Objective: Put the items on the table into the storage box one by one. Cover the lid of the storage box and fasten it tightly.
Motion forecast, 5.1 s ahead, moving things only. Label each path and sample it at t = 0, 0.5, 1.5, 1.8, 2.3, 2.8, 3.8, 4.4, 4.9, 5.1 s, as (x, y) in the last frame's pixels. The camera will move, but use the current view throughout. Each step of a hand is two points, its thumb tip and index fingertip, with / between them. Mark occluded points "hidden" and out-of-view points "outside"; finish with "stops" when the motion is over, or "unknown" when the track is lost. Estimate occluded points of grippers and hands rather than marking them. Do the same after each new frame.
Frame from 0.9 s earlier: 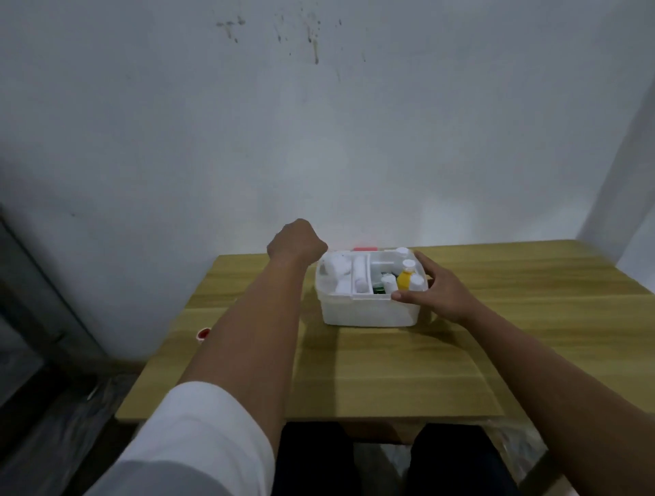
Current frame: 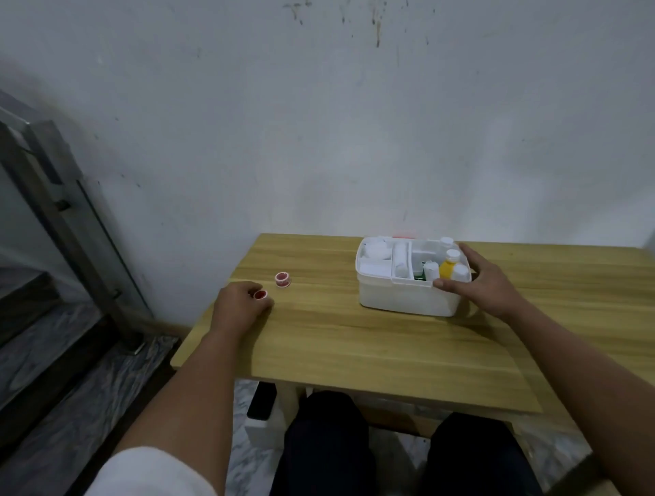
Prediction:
red and white tape roll: (261, 296) (282, 281) hidden hidden hidden hidden (367, 272) (367, 272) hidden hidden
red and white tape roll: (283, 279) (287, 276) (323, 237) (385, 246) (385, 259) (384, 262) (383, 268) (383, 268) (383, 268) hidden
clear box lid with red handle and latch: (404, 237) (404, 237) (404, 237) (404, 237) (404, 237) (404, 237) (412, 210) (414, 250) (413, 258) (414, 249)
left hand: (272, 301)/(260, 290) (296, 290)/(284, 271) (331, 238)/(325, 235) (391, 251)/(386, 243) (385, 261)/(376, 260) (384, 266)/(379, 257) (376, 190)/(367, 224) (375, 215)/(360, 241) (386, 255)/(376, 245) (390, 247)/(379, 243)
right hand: (438, 286)/(452, 242) (437, 285)/(444, 243) (435, 286)/(451, 242) (435, 285)/(450, 243) (435, 285)/(451, 243) (437, 284)/(452, 244) (462, 198)/(455, 221) (455, 237)/(462, 256) (425, 273)/(455, 254) (426, 263)/(466, 243)

